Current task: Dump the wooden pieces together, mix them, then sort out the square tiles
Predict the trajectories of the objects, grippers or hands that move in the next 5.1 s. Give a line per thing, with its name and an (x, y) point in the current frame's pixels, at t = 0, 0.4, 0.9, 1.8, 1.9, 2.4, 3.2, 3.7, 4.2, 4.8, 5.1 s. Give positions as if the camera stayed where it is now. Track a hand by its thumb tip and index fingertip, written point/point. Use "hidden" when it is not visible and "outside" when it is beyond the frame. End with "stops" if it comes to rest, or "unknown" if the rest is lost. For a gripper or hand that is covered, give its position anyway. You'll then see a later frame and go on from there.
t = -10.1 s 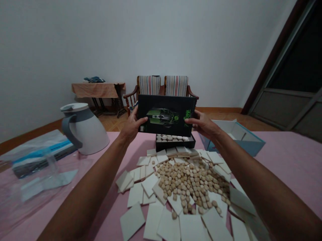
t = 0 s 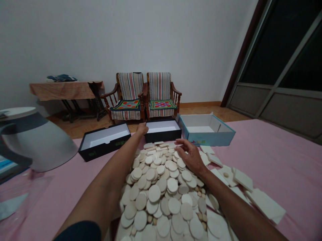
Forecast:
black box lid with green print: (105, 141) (105, 141) (106, 140) (128, 136) stops
pile of wooden discs, tiles and beads: (170, 194) (170, 194) (170, 194) (167, 204) (168, 209) (171, 209) (171, 215) (169, 206) stops
right hand: (177, 147)/(176, 141) (177, 148)/(176, 142) (177, 147)/(176, 143) (174, 146)/(174, 142) (174, 161)/(173, 144) (175, 238)/(164, 181) (191, 174)/(187, 163) (201, 151)/(210, 152) (199, 152)/(202, 152) (195, 157)/(199, 155) (193, 156)/(194, 152)

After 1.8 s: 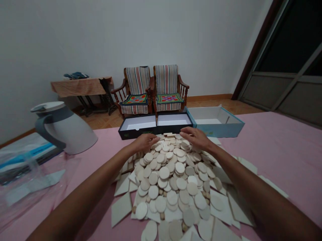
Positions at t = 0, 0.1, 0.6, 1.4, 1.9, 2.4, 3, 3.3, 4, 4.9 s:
pile of wooden discs, tiles and beads: (175, 182) (176, 185) (178, 185) (178, 191) (176, 185) (176, 185) (177, 185) (178, 185) (176, 184) (174, 184)
left hand: (160, 139)/(159, 142) (161, 145)/(162, 144) (170, 218)/(176, 173) (151, 172)/(151, 163) (140, 145)/(132, 143) (148, 140)/(139, 143) (149, 139)/(141, 145) (150, 139)/(143, 143) (156, 139)/(153, 140) (158, 129)/(152, 139)
right hand: (181, 135)/(180, 132) (181, 147)/(180, 134) (181, 206)/(172, 164) (196, 160)/(193, 150) (207, 141)/(216, 143) (205, 142)/(208, 142) (201, 146)/(204, 144) (199, 145)/(199, 142) (189, 146)/(189, 139) (178, 134)/(187, 138)

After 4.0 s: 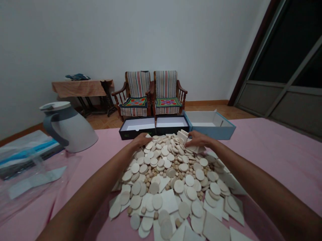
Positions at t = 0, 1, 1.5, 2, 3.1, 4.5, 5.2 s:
pile of wooden discs, tiles and beads: (172, 181) (170, 181) (169, 180) (168, 179) (179, 187) (176, 180) (170, 180)
left hand: (155, 139)/(152, 141) (157, 130)/(151, 139) (167, 134)/(161, 141) (168, 130)/(167, 138) outside/(187, 227) (175, 169)/(175, 157) outside/(210, 236)
right hand: (186, 147)/(186, 141) (176, 135)/(184, 139) (174, 144)/(177, 137) (171, 146)/(167, 131) (209, 229)/(193, 180) (181, 163)/(171, 148) (213, 164)/(207, 154)

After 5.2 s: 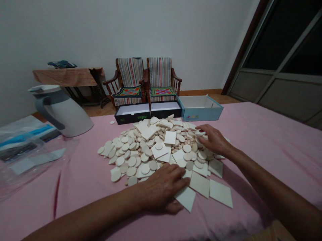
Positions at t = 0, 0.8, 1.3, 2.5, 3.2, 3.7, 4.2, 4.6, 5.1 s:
pile of wooden discs, tiles and beads: (162, 151) (163, 149) (163, 149) (164, 152) (160, 147) stops
left hand: (184, 210)/(192, 184) (190, 187)/(186, 179) (182, 173)/(184, 171) (146, 125)/(150, 119) (213, 198)/(218, 172) (207, 180)/(207, 175) (203, 166)/(202, 165) (176, 136)/(176, 136) (216, 209)/(221, 180)
right hand: (199, 137)/(194, 130) (186, 159)/(180, 136) (188, 154)/(183, 136) (176, 123)/(171, 118) (199, 143)/(198, 128) (193, 135)/(196, 129) (186, 130)/(185, 129) (174, 124)/(173, 121) (217, 149)/(212, 130)

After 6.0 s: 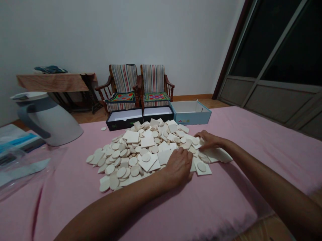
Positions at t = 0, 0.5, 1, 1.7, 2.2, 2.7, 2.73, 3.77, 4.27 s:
pile of wooden discs, tiles and beads: (151, 152) (151, 151) (151, 153) (150, 152) (150, 151) (150, 153) (150, 153) (144, 151) (141, 157)
left hand: (192, 172)/(191, 157) (190, 149)/(192, 143) (160, 132)/(159, 123) (205, 184)/(201, 164) (204, 170)/(201, 150) (169, 136)/(168, 122) (166, 135)/(165, 121) (181, 178)/(180, 164) (124, 166)/(126, 144)
right hand: (201, 151)/(195, 138) (196, 145)/(193, 140) (169, 128)/(168, 118) (223, 170)/(206, 150) (212, 160)/(205, 148) (179, 134)/(175, 124) (178, 133)/(175, 122) unknown

